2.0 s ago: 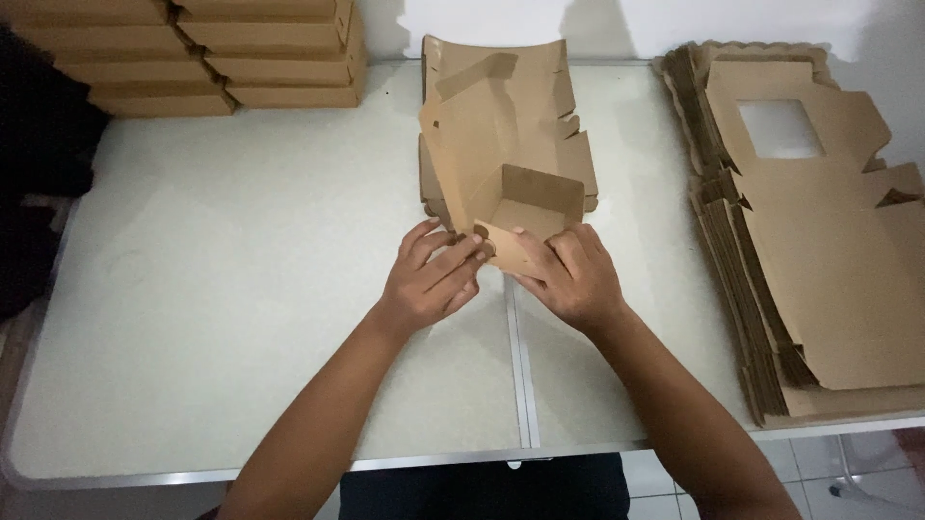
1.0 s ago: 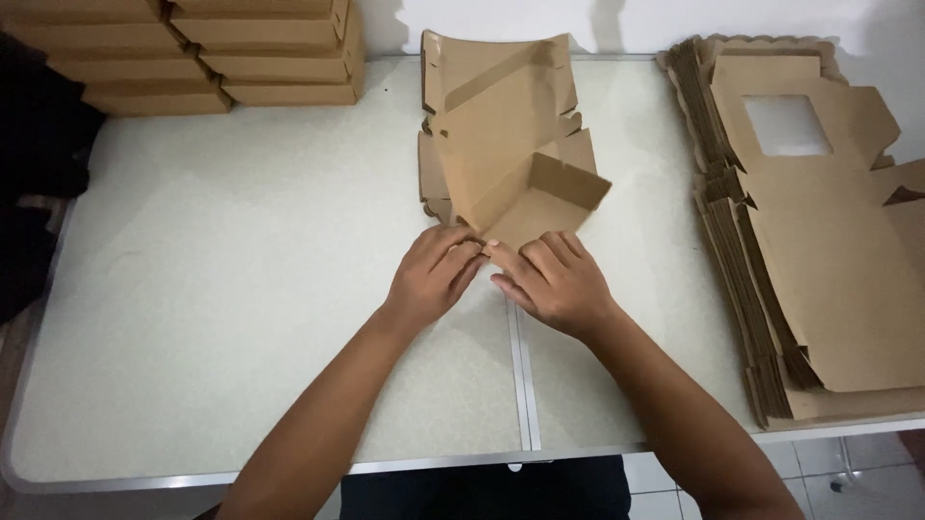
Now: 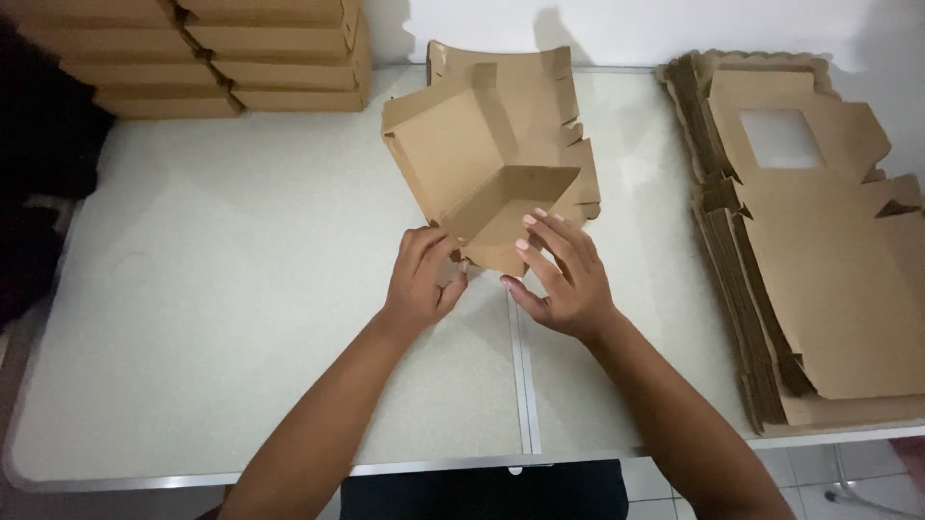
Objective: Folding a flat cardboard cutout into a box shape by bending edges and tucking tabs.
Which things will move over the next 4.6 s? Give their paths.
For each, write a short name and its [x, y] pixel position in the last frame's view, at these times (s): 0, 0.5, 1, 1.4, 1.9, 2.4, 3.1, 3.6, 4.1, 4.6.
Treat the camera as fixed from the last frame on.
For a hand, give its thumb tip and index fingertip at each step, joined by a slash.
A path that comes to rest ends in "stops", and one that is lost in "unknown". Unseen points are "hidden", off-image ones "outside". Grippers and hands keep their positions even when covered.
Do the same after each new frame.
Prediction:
brown cardboard box with hinged lid: [481, 181] [482, 177] [481, 173] [485, 176] [483, 198] [486, 194] [500, 195] [477, 183] [463, 174] [476, 162]
left hand: [466, 262]/[465, 241] [460, 261]/[460, 240] [459, 259]/[461, 236] [460, 260]/[463, 239] [441, 260]/[441, 242] [406, 233]/[409, 217] [416, 228]/[435, 202] [419, 235]/[412, 209] [423, 253]/[363, 190] [432, 246]/[374, 176]
right hand: [500, 276]/[511, 247] [501, 272]/[506, 249] [500, 267]/[510, 241] [507, 261]/[514, 236] [508, 256]/[571, 186] [522, 249]/[593, 176] [540, 234]/[589, 178] [524, 253]/[564, 215] [514, 245]/[561, 224] [527, 239]/[574, 222]

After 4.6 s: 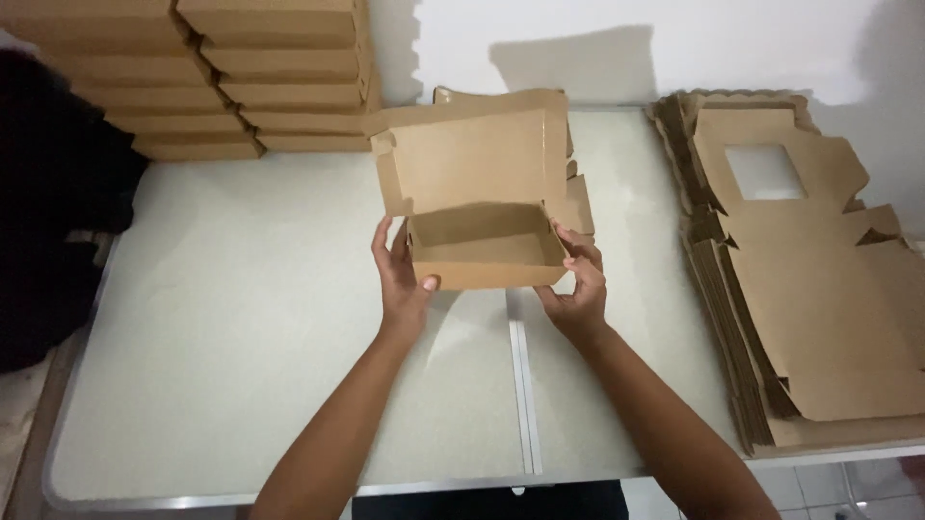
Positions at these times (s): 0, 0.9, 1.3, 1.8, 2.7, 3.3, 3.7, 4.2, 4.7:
brown cardboard box with hinged lid: [477, 202] [496, 204] [493, 205] [501, 205] [494, 206] [495, 204] [495, 210] [493, 239] [513, 251]
left hand: [438, 279]/[384, 215] [444, 261]/[432, 219] [435, 257]/[417, 218] [446, 259]/[434, 216] [443, 262]/[414, 224] [437, 264]/[422, 224] [428, 270]/[429, 225] [428, 280]/[418, 220] [435, 286]/[417, 212]
right hand: [526, 270]/[567, 256] [552, 253]/[556, 211] [556, 254]/[560, 213] [553, 252]/[558, 216] [547, 269]/[546, 272] [539, 269]/[535, 267] [543, 267]/[540, 267] [544, 267]/[544, 257] [566, 244]/[600, 216]

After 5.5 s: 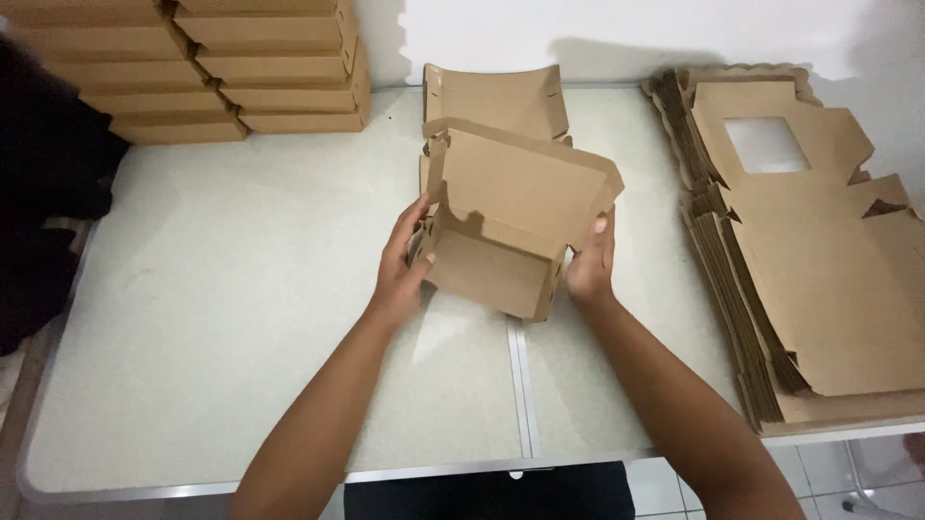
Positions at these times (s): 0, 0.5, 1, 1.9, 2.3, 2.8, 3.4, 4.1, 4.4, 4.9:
brown cardboard box with hinged lid: [506, 224] [502, 265] [499, 256] [495, 275] [496, 272] [488, 270] [499, 277] [511, 259] [477, 272] [458, 263]
left hand: [434, 258]/[429, 194] [419, 237]/[408, 206] [398, 227]/[404, 198] [406, 235]/[428, 210] [406, 234]/[424, 213] [389, 240]/[387, 202] [408, 237]/[397, 194] [473, 273]/[465, 226] [513, 330]/[517, 285] [487, 309]/[488, 301]
right hand: [607, 215]/[598, 178] [581, 207]/[562, 194] [575, 210]/[576, 192] [574, 228]/[539, 214] [565, 227]/[548, 198] [570, 223]/[569, 220] [582, 227]/[586, 226] [590, 239]/[603, 240] [527, 294]/[542, 288] [505, 305]/[511, 300]

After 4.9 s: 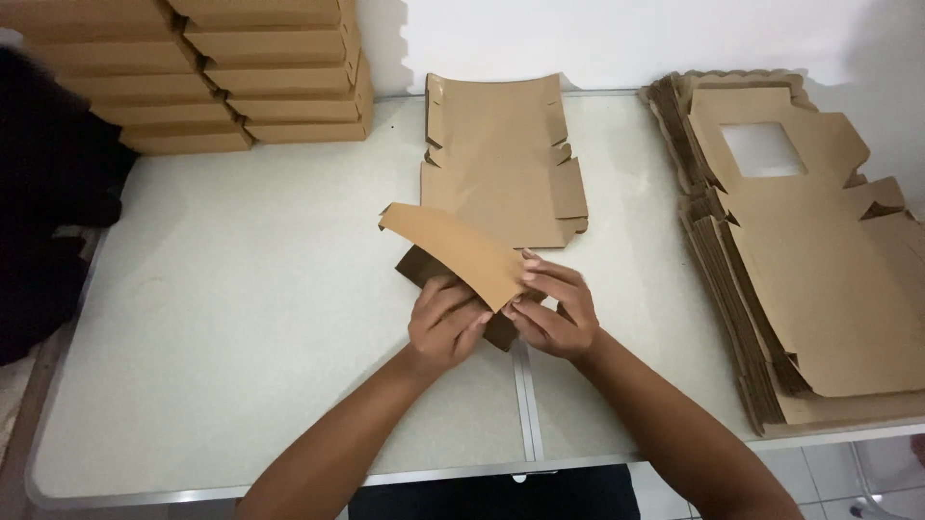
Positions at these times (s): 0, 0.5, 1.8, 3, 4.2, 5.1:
brown cardboard box with hinged lid: [460, 267] [464, 256] [460, 248] stops
left hand: [488, 312]/[489, 305] [492, 292]/[490, 304] [499, 298]/[493, 309] [498, 299]/[495, 306] [496, 300]/[491, 310] [490, 302]/[489, 316]

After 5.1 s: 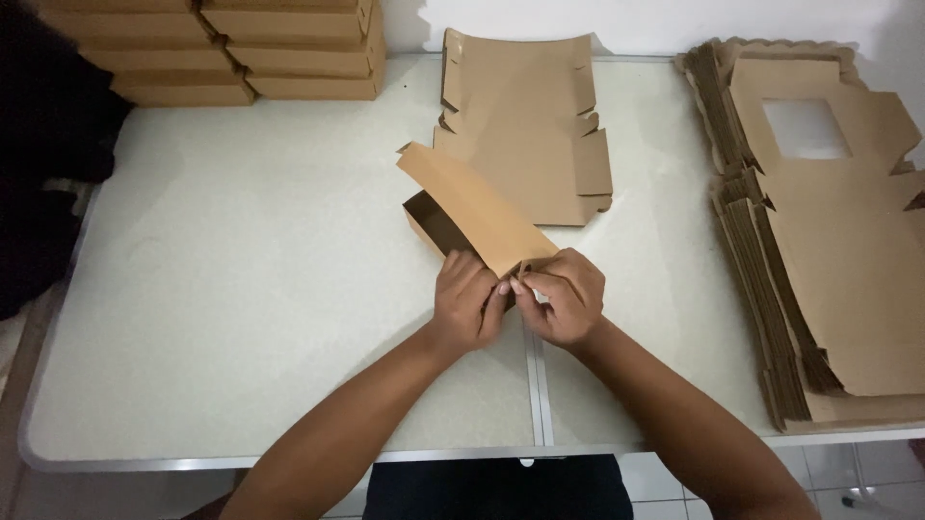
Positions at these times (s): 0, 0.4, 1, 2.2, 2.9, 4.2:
brown cardboard box with hinged lid: [470, 218] [467, 221] [464, 225] [463, 214] [464, 211] [518, 229]
left hand: [507, 280]/[504, 295] [506, 279]/[508, 289] [515, 278]/[504, 289] [501, 267]/[503, 273] [506, 267]/[496, 280] [427, 215]/[414, 203]
right hand: [518, 278]/[520, 280] [517, 277]/[517, 277] [513, 280]/[513, 281] [512, 269]/[522, 256] [504, 267]/[517, 250] [615, 207]/[612, 171]

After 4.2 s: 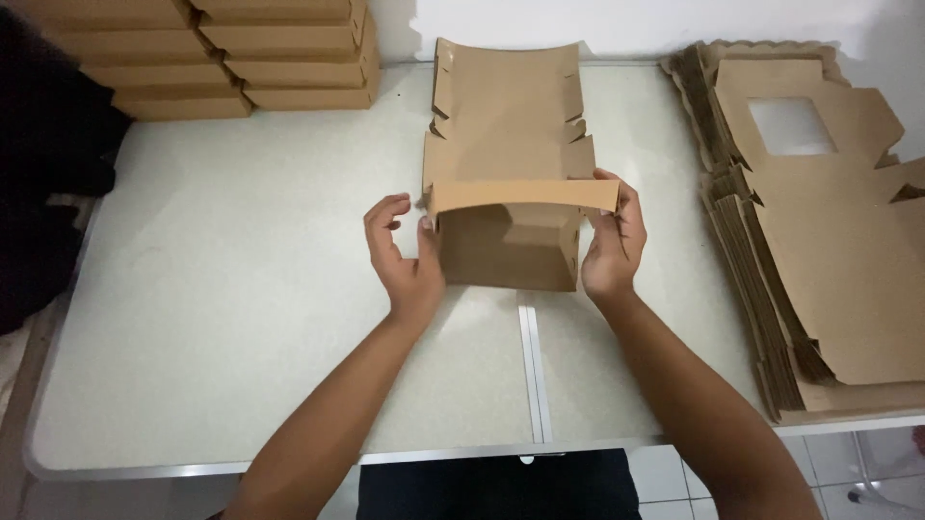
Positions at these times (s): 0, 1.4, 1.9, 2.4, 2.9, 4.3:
brown cardboard box with hinged lid: [512, 231] [507, 203] [501, 192] [505, 188] [505, 191] [527, 185]
left hand: [422, 219]/[410, 208] [490, 277]/[491, 269] [499, 263]/[498, 257] [512, 265]/[505, 260] [505, 264]/[502, 263] [508, 258]/[515, 257]
right hand: [605, 207]/[600, 173] [544, 219]/[552, 225] [517, 254]/[521, 254] [515, 255]/[515, 264] [517, 258]/[513, 256] [519, 254]/[514, 251]

